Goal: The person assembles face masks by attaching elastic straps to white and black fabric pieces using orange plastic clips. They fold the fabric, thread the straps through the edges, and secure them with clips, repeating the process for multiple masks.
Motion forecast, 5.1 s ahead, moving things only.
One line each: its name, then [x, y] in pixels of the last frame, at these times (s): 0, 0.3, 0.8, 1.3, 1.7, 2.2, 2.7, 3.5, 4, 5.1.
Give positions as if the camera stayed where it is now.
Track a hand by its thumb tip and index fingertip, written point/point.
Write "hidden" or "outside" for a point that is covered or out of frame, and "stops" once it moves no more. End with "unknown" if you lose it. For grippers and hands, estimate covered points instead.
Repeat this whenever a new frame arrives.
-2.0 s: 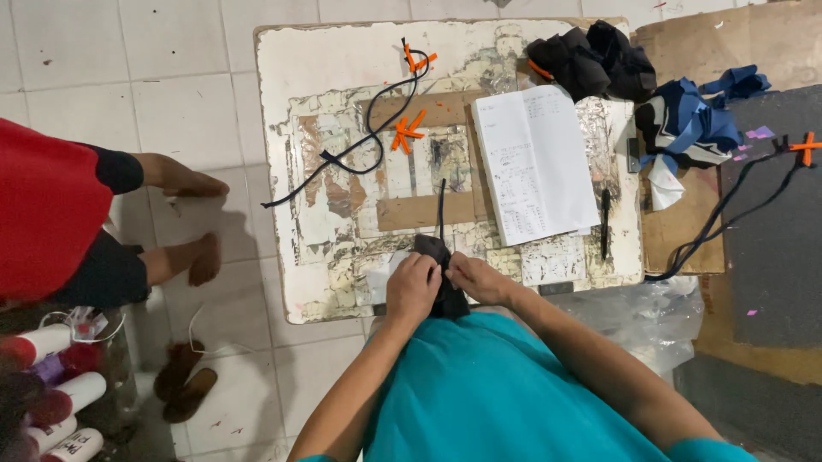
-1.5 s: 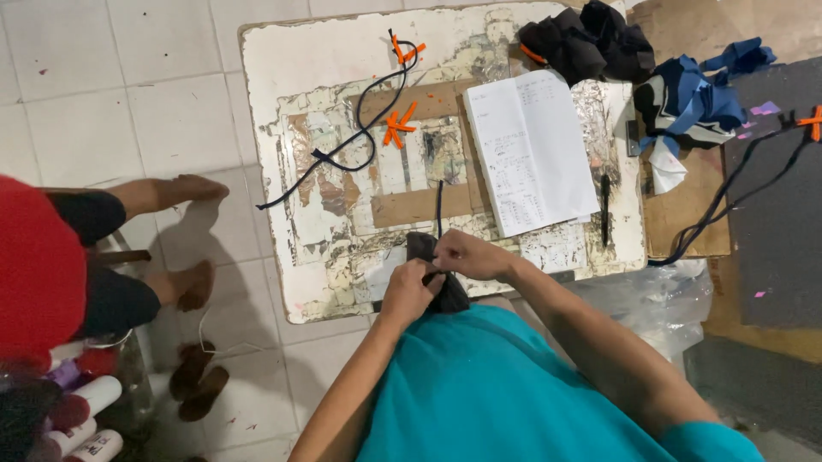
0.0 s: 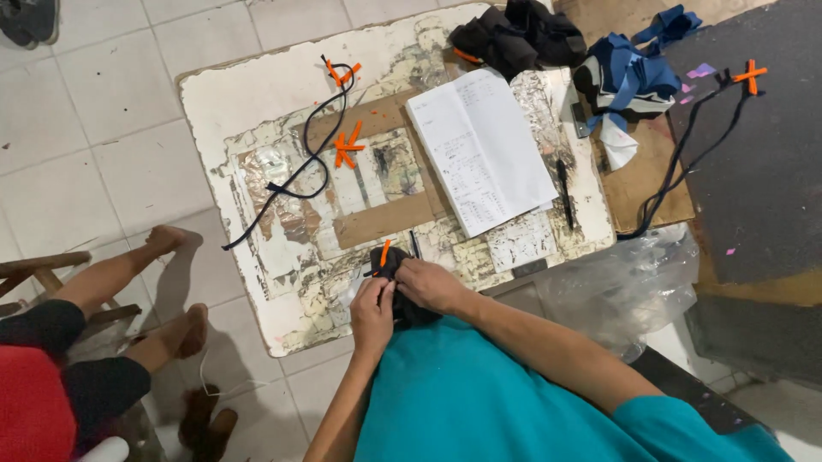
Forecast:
left hand: [389, 283]/[392, 285] [391, 291]/[392, 285] [397, 289]/[394, 284] [395, 288]/[390, 288] [389, 288]/[388, 285] [388, 290]/[388, 288] [392, 291]/[389, 290] [387, 290]/[389, 288] [377, 298]/[377, 301] [380, 301]/[381, 303]

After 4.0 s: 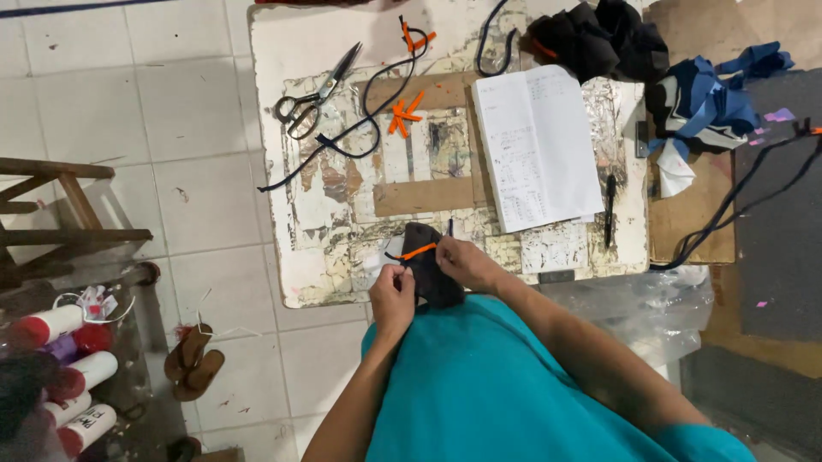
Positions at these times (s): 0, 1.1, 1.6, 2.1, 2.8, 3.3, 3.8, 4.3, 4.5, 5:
black fabric bundle tied with cord: [432, 266] [433, 266] [433, 267] [431, 267] [434, 265] [542, 197] [615, 75] [615, 82] stops
black and white fabric bundle with blue tie: [700, 108] [700, 108] [700, 108] [700, 108] [700, 108] [700, 108] [700, 108] [697, 105] [720, 103] [565, 243]
left hand: [406, 271]/[405, 274] [409, 274]/[408, 277] [411, 272]/[410, 277] [412, 275]/[408, 276] [440, 275]/[411, 254] [525, 246]/[510, 216] [533, 243]/[509, 240] [599, 215]/[571, 208] [609, 218]/[589, 207] [592, 245]/[576, 217]
right hand: [438, 262]/[438, 254] [427, 254]/[433, 263] [441, 256]/[436, 260] [433, 268]/[441, 267] [434, 292]/[449, 253] [571, 203]/[563, 183] [630, 110]/[643, 80] [726, 135]/[744, 89] [760, 125]/[767, 102] [642, 256]/[618, 227]

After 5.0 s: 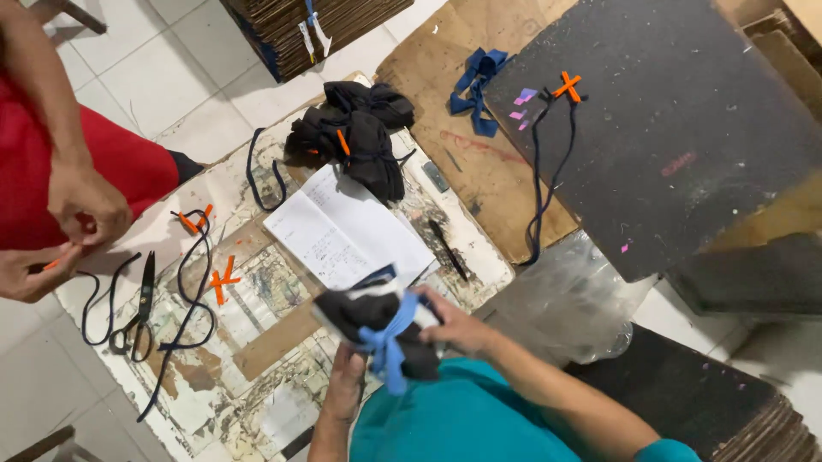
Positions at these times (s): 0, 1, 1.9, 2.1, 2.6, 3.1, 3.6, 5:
black and white fabric bundle with blue tie: [380, 334] [278, 388] [283, 392] [283, 392] [283, 392] [283, 392] [283, 392] [271, 392]
navy cord with orange tag: [536, 173] [533, 161] [244, 337] [134, 339] [171, 290] stops
navy cord with orange tag: [559, 173] [559, 173] [559, 173] [559, 173] [559, 173] [546, 173] [539, 182] [355, 377]
left hand: [360, 355]/[370, 311] [273, 418]/[249, 439] [160, 366]/[169, 354] [70, 354]/[76, 345] [164, 339]/[144, 323] [362, 348]/[355, 336] [444, 320]/[433, 307] outside/[279, 459]
right hand: [420, 329]/[409, 298] [536, 198]/[546, 199] [452, 301]/[441, 288] [462, 282]/[456, 270] [535, 274]/[541, 265] [572, 122]/[579, 105] [556, 120]/[553, 120] [269, 451]/[262, 444]

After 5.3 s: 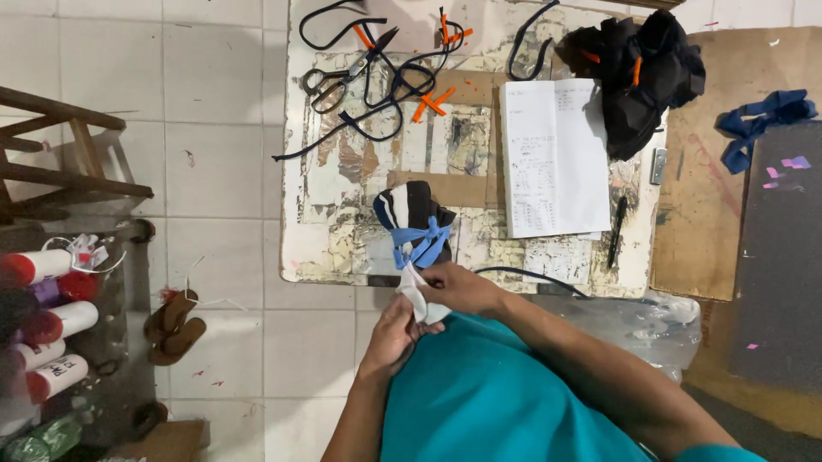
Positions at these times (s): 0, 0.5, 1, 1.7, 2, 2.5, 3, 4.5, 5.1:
navy cord with orange tag: [507, 269] [517, 274] [513, 272] [517, 269] [530, 263] [605, 266] outside outside outside
left hand: [407, 295]/[421, 292] [399, 271]/[403, 275] [374, 256]/[382, 250] [358, 234]/[361, 224] [445, 248]/[443, 229] [561, 256]/[563, 251] [815, 274]/[800, 284] outside outside/[819, 226]
right hand: [407, 292]/[424, 303] [440, 259]/[438, 267] [437, 259]/[435, 277] [488, 255]/[480, 237] [517, 249]/[505, 259] [613, 255]/[605, 243] outside outside outside

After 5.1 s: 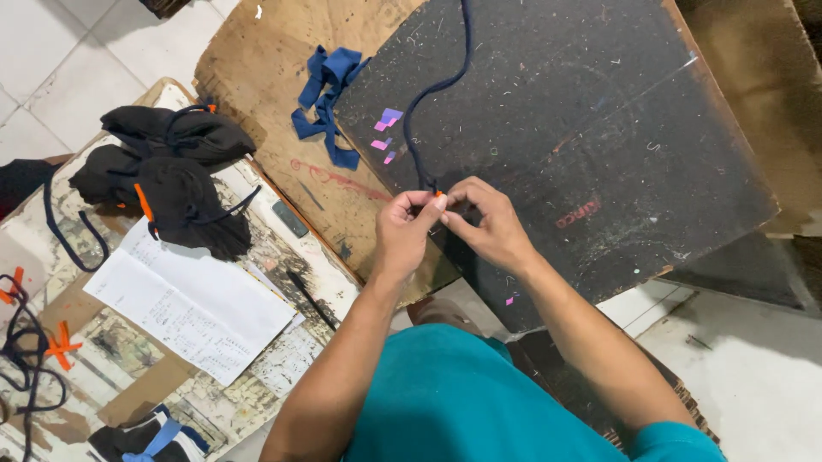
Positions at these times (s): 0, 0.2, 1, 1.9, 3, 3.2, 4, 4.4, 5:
left hand: [444, 198]/[438, 198] [445, 186]/[436, 185] [435, 168]/[429, 156] [453, 163]/[462, 162] [471, 155]/[464, 154] [476, 165]/[474, 159] [483, 186]/[485, 164] [483, 209]/[488, 163] [488, 212]/[494, 160]
right hand: [442, 213]/[445, 205] [448, 195]/[454, 199] [447, 166]/[449, 163] [455, 166]/[456, 161] [481, 143]/[486, 146] [484, 151]/[491, 152] [492, 156]/[497, 149] [494, 170]/[502, 148] [519, 185]/[503, 172]

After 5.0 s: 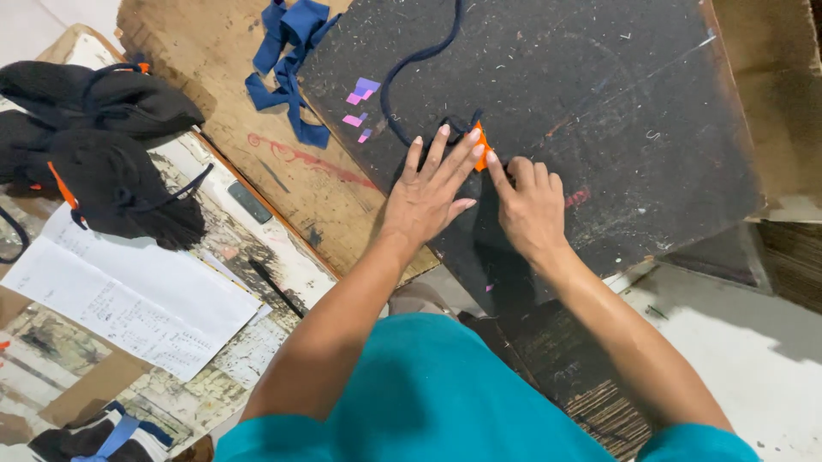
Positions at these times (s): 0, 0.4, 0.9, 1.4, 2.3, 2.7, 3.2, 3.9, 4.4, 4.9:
black and white fabric bundle with blue tie: [103, 440] [103, 440] [103, 440] [103, 440] [103, 440] [103, 440] [112, 444] outside outside outside
navy cord with orange tag: [389, 76] [392, 78] [391, 75] [392, 79] [373, 167] stops
black pen: [276, 289] [276, 289] [276, 289] [276, 289] [276, 289] [277, 285] [188, 417] outside outside outside
left hand: [472, 202]/[482, 147] [459, 196]/[475, 150] [458, 198]/[471, 147] [427, 230]/[446, 192] outside outside outside/[97, 454] outside outside outside
right hand: [508, 176]/[492, 161] [481, 178]/[483, 164] [469, 197]/[476, 153] [472, 210]/[471, 161] [318, 297]/[327, 275] [297, 289]/[320, 275] [221, 396]/[224, 392] outside outside outside

